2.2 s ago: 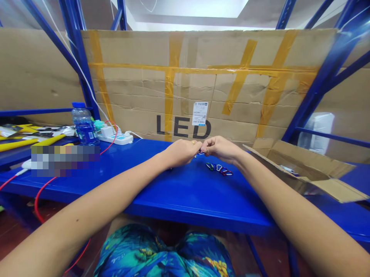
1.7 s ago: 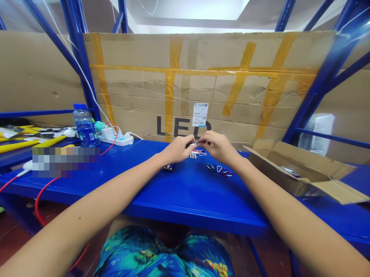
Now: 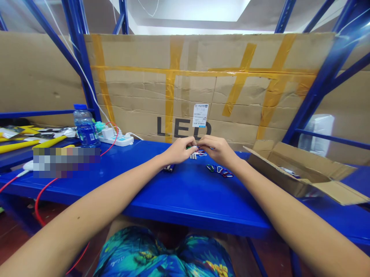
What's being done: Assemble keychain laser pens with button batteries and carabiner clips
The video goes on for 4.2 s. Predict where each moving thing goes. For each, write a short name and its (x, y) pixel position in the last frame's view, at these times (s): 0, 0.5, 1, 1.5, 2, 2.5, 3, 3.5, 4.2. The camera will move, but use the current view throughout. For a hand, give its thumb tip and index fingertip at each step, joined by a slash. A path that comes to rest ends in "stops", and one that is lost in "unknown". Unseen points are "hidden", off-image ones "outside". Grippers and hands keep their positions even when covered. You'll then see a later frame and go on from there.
right hand: (201, 145)/(197, 149) (199, 149)/(201, 151) (200, 150)/(202, 151) (202, 144)/(199, 148) (204, 145)/(199, 149) (204, 145)/(201, 149) (208, 143)/(202, 146) (205, 147)/(205, 152) (204, 157)/(212, 160)

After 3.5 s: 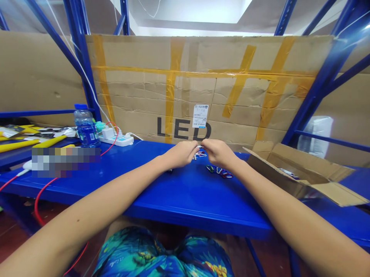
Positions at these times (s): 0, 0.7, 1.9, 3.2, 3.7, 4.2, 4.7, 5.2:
silver pen end cap: (199, 146) (193, 143) (197, 147) (198, 143) hidden hidden hidden hidden
green carabiner clip: (210, 168) (210, 168) (202, 152) (201, 145) (201, 153) hidden hidden hidden
left hand: (198, 149)/(196, 153) (193, 144)/(190, 147) (194, 150)/(195, 152) (192, 146)/(193, 144) (194, 146)/(196, 145) (181, 124)/(194, 137) stops
right hand: (205, 147)/(205, 152) (204, 157)/(211, 160) (200, 151)/(202, 151) (204, 142)/(205, 145) (198, 148)/(198, 153) (199, 147)/(207, 152) (200, 147)/(202, 152) (197, 148)/(197, 153)

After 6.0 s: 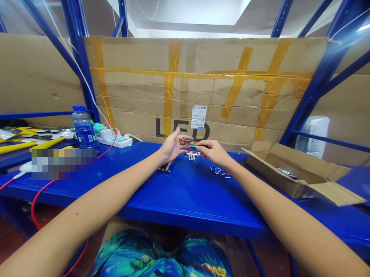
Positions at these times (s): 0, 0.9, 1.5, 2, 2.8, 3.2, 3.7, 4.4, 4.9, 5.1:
left hand: (179, 125)/(194, 140) (181, 126)/(193, 140) (181, 126)/(192, 140) (181, 126)/(193, 140) (187, 131)/(193, 141) (193, 143)/(194, 143) (191, 144)/(190, 145) (189, 149)/(189, 150) stops

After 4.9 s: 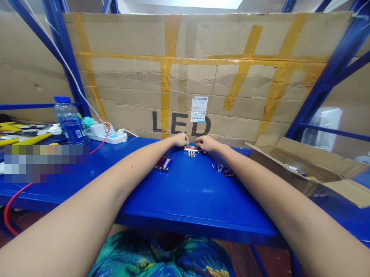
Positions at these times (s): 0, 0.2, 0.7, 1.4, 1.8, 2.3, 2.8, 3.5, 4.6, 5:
blue laser pen: (170, 164) (170, 164) (170, 164) (170, 164) (172, 165) (179, 161) (208, 150) (205, 149) (199, 154) (198, 155)
silver pen end cap: (168, 170) (168, 170) (168, 170) (168, 170) (170, 171) (178, 170) (186, 169) stops
button battery: hidden hidden hidden hidden hidden hidden hidden hidden (185, 160) (196, 148)
left hand: (187, 145)/(188, 146) (188, 144)/(188, 146) (188, 144)/(190, 146) (168, 154)/(168, 156) (170, 158)/(170, 159) (178, 162)/(180, 163) (187, 154)/(190, 155) (190, 155)/(191, 161) (183, 161)/(182, 162) (195, 150)/(197, 151)
right hand: (197, 145)/(194, 147) (197, 145)/(194, 147) (196, 143)/(195, 146) (177, 168)/(168, 164) (181, 166)/(173, 167) (188, 177)/(189, 178) (209, 157)/(209, 153) (206, 158)/(206, 152) (199, 162)/(201, 159) (200, 162)/(198, 161)

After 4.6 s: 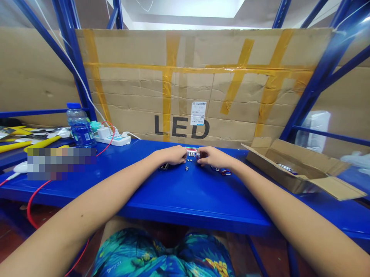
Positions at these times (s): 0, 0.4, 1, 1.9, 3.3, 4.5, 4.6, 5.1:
blue laser pen: (198, 155) (198, 155) (198, 157) (198, 157) (198, 155) (189, 150) (187, 145) (190, 145)
silver pen end cap: (187, 168) (187, 168) (187, 168) (187, 168) (187, 168) (187, 168) (187, 168) (196, 146)
button battery: (191, 160) (191, 160) (191, 160) (191, 160) (193, 150) hidden hidden hidden
button battery: (185, 160) (196, 149) hidden hidden hidden hidden hidden hidden
left hand: (184, 161)/(183, 162) (194, 151)/(197, 152) (196, 155)/(198, 155) (187, 159)/(186, 161) (191, 154)/(192, 154) (191, 142)/(192, 144) (188, 139)/(191, 140) (192, 145)/(194, 146)
right hand: (199, 162)/(200, 159) (199, 162)/(197, 161) (199, 162)/(195, 160) (201, 161)/(194, 161) (200, 160)/(196, 161) (189, 158)/(190, 161) (185, 164)/(187, 165) (199, 148)/(199, 149)

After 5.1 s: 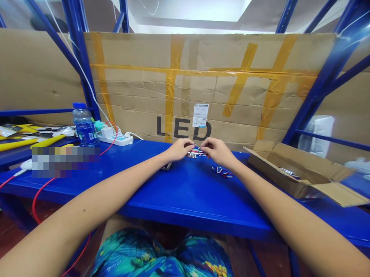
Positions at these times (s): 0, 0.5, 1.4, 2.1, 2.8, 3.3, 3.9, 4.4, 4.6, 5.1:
left hand: (194, 147)/(196, 148) (197, 150)/(199, 150) (197, 150)/(196, 150) (197, 150)/(197, 151) (197, 150)/(197, 151) (199, 149)/(198, 151) (199, 152)/(198, 153) (196, 148)/(196, 150) (198, 149)/(197, 150) (199, 151)/(198, 152)

